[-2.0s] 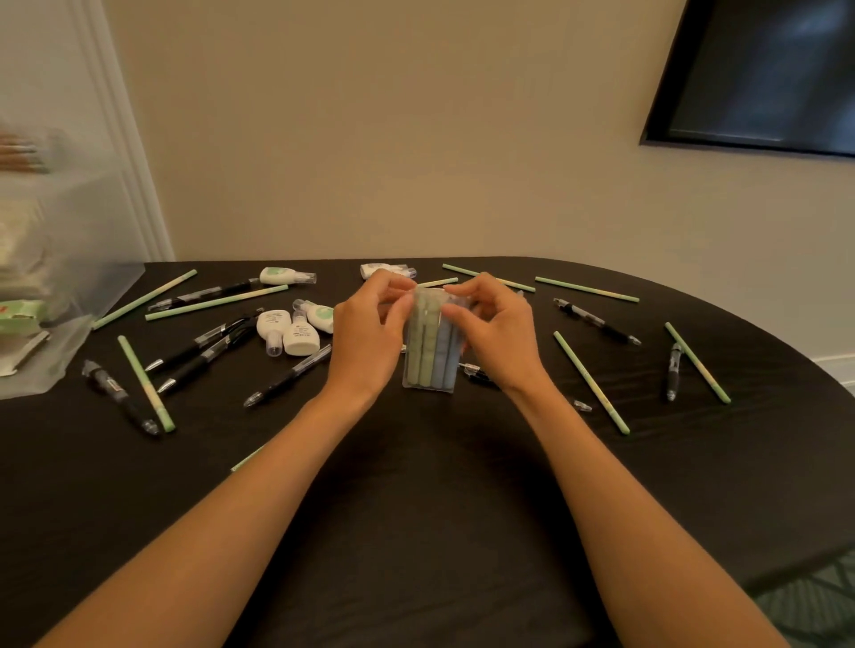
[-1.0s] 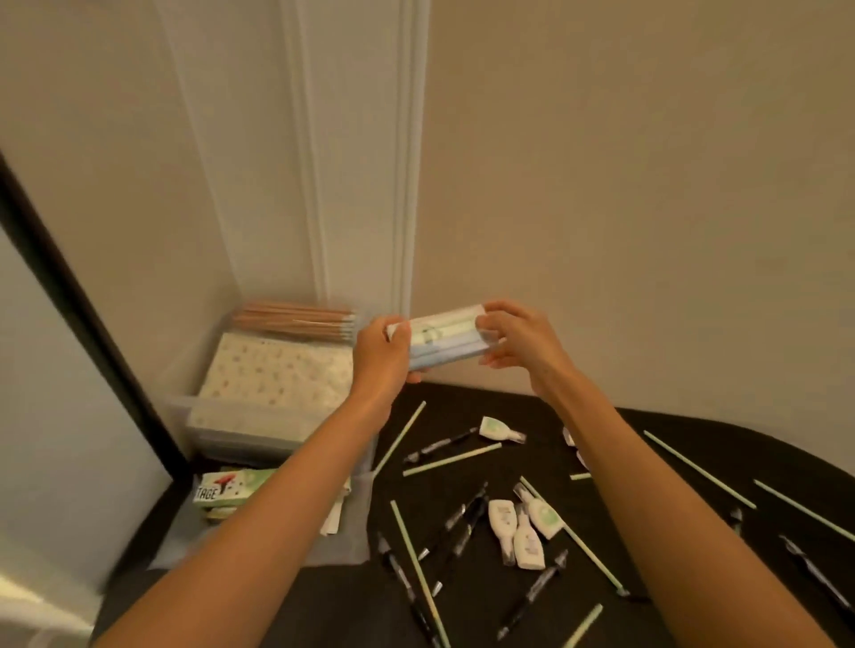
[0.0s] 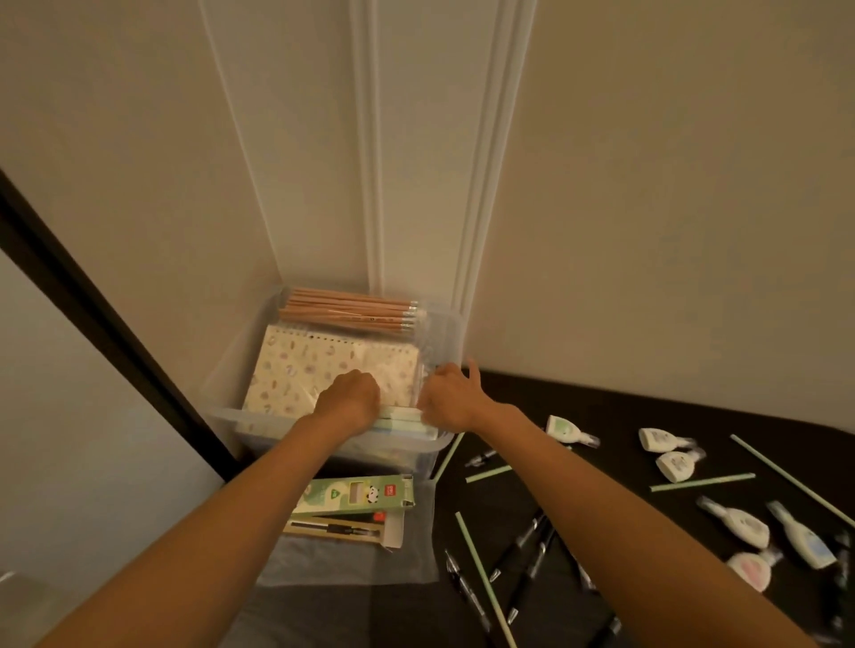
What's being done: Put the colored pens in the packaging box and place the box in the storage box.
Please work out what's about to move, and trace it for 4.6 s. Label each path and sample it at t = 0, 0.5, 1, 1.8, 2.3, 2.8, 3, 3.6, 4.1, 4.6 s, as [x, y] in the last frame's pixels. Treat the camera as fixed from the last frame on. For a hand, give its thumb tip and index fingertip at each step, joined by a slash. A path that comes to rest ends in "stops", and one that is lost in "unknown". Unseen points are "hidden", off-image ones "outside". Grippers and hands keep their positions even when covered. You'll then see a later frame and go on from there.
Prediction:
green cardboard pencil box: [341, 496] [341, 496] [332, 489] outside outside outside outside outside outside outside
green pencil: outside outside outside outside outside outside outside outside [721, 585] [712, 570]
left hand: [366, 401]/[370, 411] [441, 472]/[432, 459] [393, 501]/[406, 463] outside/[572, 639] outside/[622, 644] outside/[665, 633] outside/[661, 623] outside/[608, 595] [627, 633]/[588, 595] [628, 636]/[597, 587]
right hand: [430, 404]/[430, 409] [508, 458]/[501, 430] [467, 499]/[451, 479] outside outside outside outside outside [716, 597]/[713, 590] [704, 592]/[689, 579]

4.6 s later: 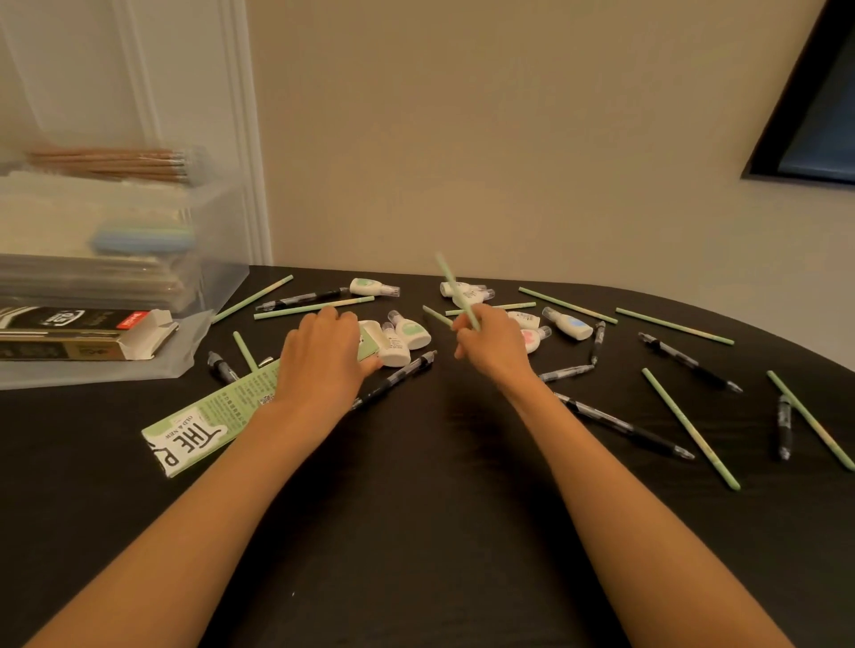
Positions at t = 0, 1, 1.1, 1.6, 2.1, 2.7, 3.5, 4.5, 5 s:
green cardboard pencil box: [256, 394] [277, 398] [280, 398] [279, 400] [273, 405] [270, 404] [263, 399] [232, 402] [268, 401]
green pencil: [461, 297] [577, 320] [570, 322] [520, 339] [520, 320] [498, 340] [446, 310] [442, 335] [421, 351]
green pencil: [448, 321] [505, 335] [502, 331] [483, 334] [445, 361] [540, 287] [455, 313] [443, 343] [425, 360]
left hand: [383, 348]/[353, 317] [410, 348]/[378, 307] [414, 347]/[382, 306] [410, 347]/[381, 305] [403, 348]/[370, 309] [400, 345]/[366, 302] [392, 353]/[362, 309] [385, 344]/[356, 318] [412, 382]/[384, 329]
right hand: [464, 328]/[455, 327] [548, 299]/[564, 293] [540, 305]/[547, 292] [490, 319]/[482, 303] [498, 305]/[479, 291] [479, 303]/[459, 324] [420, 363]/[429, 387] [491, 360]/[477, 338] [445, 349]/[419, 322]

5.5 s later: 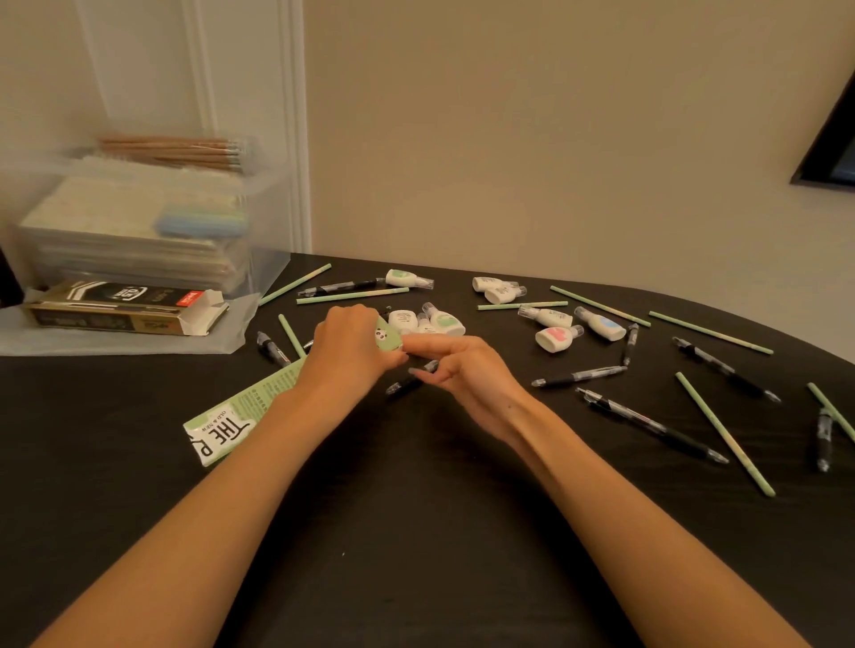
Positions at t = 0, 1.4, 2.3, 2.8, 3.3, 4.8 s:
green cardboard pencil box: [283, 385] [426, 384] [469, 369] [345, 331] [367, 353] [649, 369]
green pencil: [293, 338] [594, 342] [688, 315] [506, 325] [495, 334] hidden
green pencil: [724, 433] [724, 433] [739, 336] [526, 326] [505, 329] hidden
left hand: [410, 345]/[379, 323] [542, 344]/[505, 331] [586, 362]/[559, 320] [455, 328]/[443, 281] [485, 357]/[469, 320] [793, 364]/[745, 331]
right hand: [437, 384]/[393, 349] [577, 346]/[577, 374] [675, 345]/[667, 353] [550, 351]/[517, 345] [533, 356]/[495, 307] [840, 436]/[851, 436]

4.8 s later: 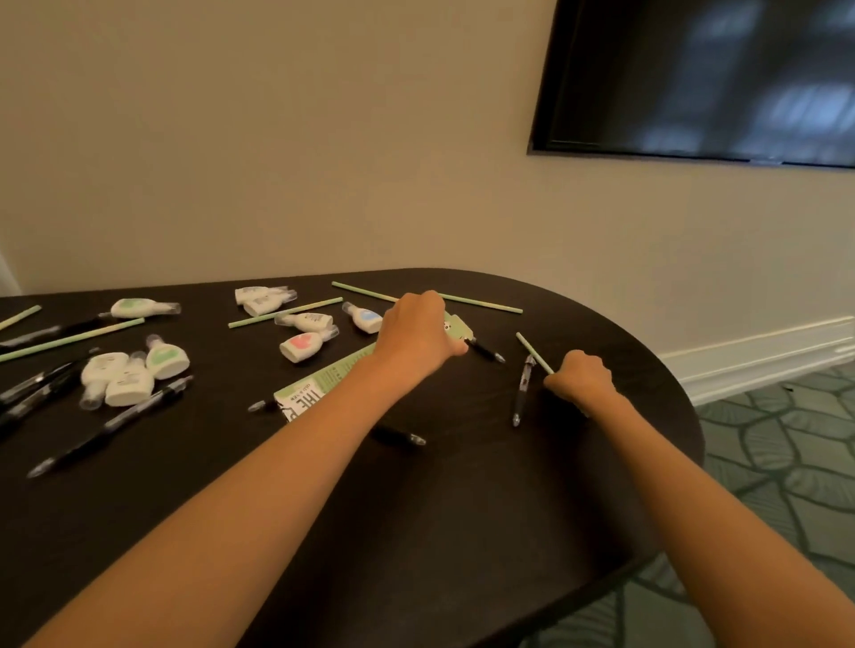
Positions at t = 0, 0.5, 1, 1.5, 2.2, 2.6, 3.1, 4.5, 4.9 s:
green cardboard pencil box: [358, 366] [356, 300] [319, 295] [136, 339] outside outside outside outside outside
green pencil: [548, 369] [488, 286] [467, 278] [331, 295] [138, 354] [129, 387] [140, 384] hidden hidden
green pencil: [478, 303] [478, 303] [456, 275] [319, 309] [141, 353] [134, 387] [149, 388] hidden hidden
green pencil: [70, 339] [70, 339] [70, 339] [70, 339] [70, 339] [70, 339] [70, 339] [85, 344] [78, 316]
green pencil: [19, 317] [19, 317] [19, 317] [19, 317] [19, 317] [19, 317] [19, 317] [19, 317] [3, 337]
left hand: [469, 337]/[441, 310] [440, 284]/[420, 273] [400, 276]/[382, 269] [274, 300]/[247, 285] [68, 408]/[50, 363] [14, 416]/[16, 385] [65, 453]/[78, 389] outside outside
right hand: [547, 381]/[560, 377] [503, 305]/[501, 295] [465, 285]/[469, 290] [304, 305]/[298, 293] [159, 384]/[161, 409] [173, 401]/[171, 415] [194, 378]/[165, 346] [36, 324]/[30, 315] outside

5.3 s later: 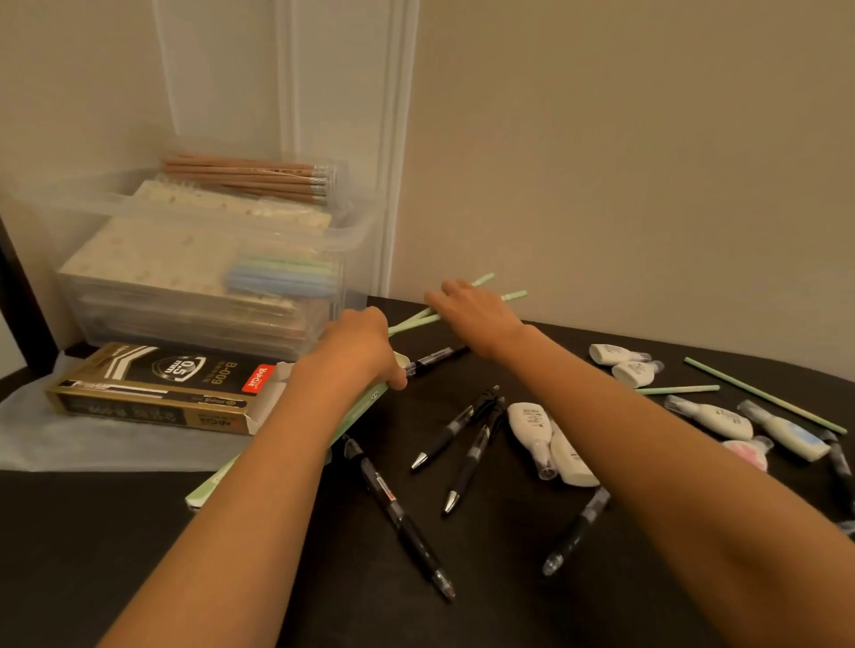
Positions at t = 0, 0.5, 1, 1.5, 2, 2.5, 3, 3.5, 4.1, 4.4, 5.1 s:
green cardboard pencil box: [334, 425] [353, 477] [474, 517] [450, 514] [516, 551] [490, 557] [475, 520] [548, 419] [594, 358] [606, 359] [592, 387]
green pencil: [454, 313] [612, 356] [733, 452] [672, 431] [648, 464] [666, 470] hidden hidden hidden hidden hidden
green pencil: [441, 306] [591, 335] [774, 446] [701, 452] [682, 492] [708, 508] hidden hidden hidden hidden hidden
green pencil: [675, 389] [675, 389] [675, 389] [675, 389] [675, 389] [675, 389] [675, 389] [675, 389] [673, 389] [732, 353] [829, 359]
green pencil: [764, 394] [764, 394] [764, 394] [764, 394] [764, 394] [764, 394] [764, 394] [764, 394] [764, 394] [764, 394] [787, 341]
left hand: [408, 378]/[374, 340] [540, 408]/[495, 377] [643, 455]/[595, 409] [654, 508]/[617, 437] [664, 562]/[654, 481] [669, 571]/[630, 497] [661, 523]/[619, 462] [693, 407]/[663, 383] [697, 353]/[678, 334] [707, 360]/[689, 336] [713, 380]/[687, 351]
right hand: [451, 311]/[428, 292] [607, 352]/[597, 334] [737, 405]/[718, 472] [695, 453]/[724, 519] [688, 474]/[691, 499] [659, 497]/[642, 455] [666, 566]/[612, 455] [743, 415]/[702, 394] [690, 380]/[679, 373] [758, 372]/[745, 356] [777, 360]/[797, 386]

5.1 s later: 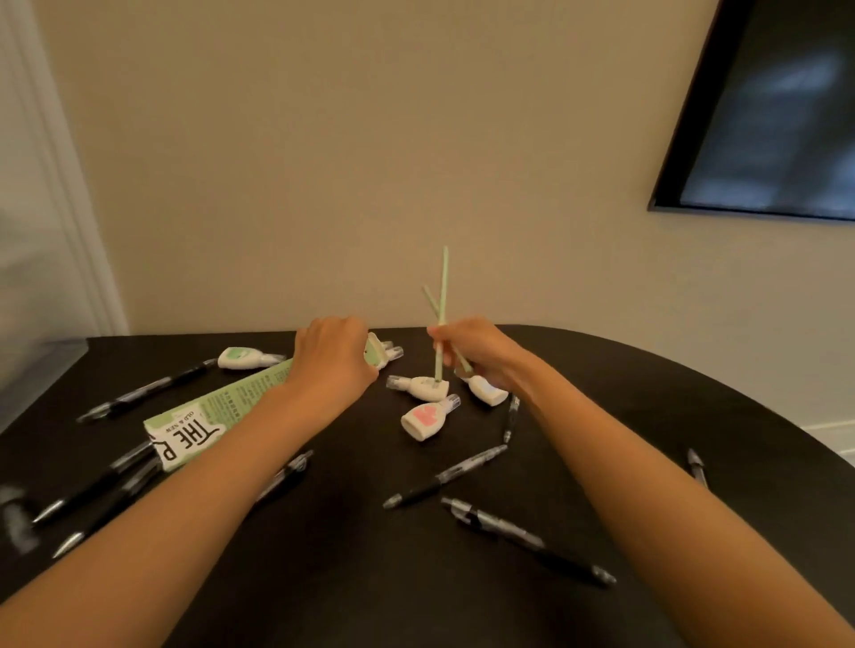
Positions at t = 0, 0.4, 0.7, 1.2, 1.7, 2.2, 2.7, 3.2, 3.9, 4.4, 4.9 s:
green cardboard pencil box: [261, 390] [69, 531] [57, 550] [90, 586] [86, 592] [61, 520] [67, 503] [75, 509] [98, 527] [254, 364] [308, 459]
green pencil: [445, 325] [340, 429] [310, 431] [325, 464] [323, 468] [319, 448] [324, 441] [333, 444] [311, 476] [259, 300] hidden
green pencil: [442, 314] [328, 425] [294, 439] [322, 474] [318, 479] [315, 461] [319, 454] [329, 457] [304, 492] [241, 303] [270, 269]
left hand: [373, 360]/[356, 339] [259, 474]/[233, 436] [246, 475]/[220, 414] [238, 535]/[247, 459] [232, 556]/[246, 482] [231, 517]/[233, 439] [222, 505]/[223, 442] [233, 518]/[251, 452] [264, 512]/[273, 432] [312, 368]/[277, 299] [339, 360]/[300, 272]
right hand: [430, 332]/[435, 351] [322, 421]/[328, 436] [287, 468]/[299, 472] [394, 463]/[363, 466] [390, 454]/[366, 442] [404, 463]/[369, 429] [413, 445]/[385, 415] [416, 434]/[397, 414] [357, 469]/[344, 406] [353, 483]/[340, 385] [275, 463]/[261, 428]

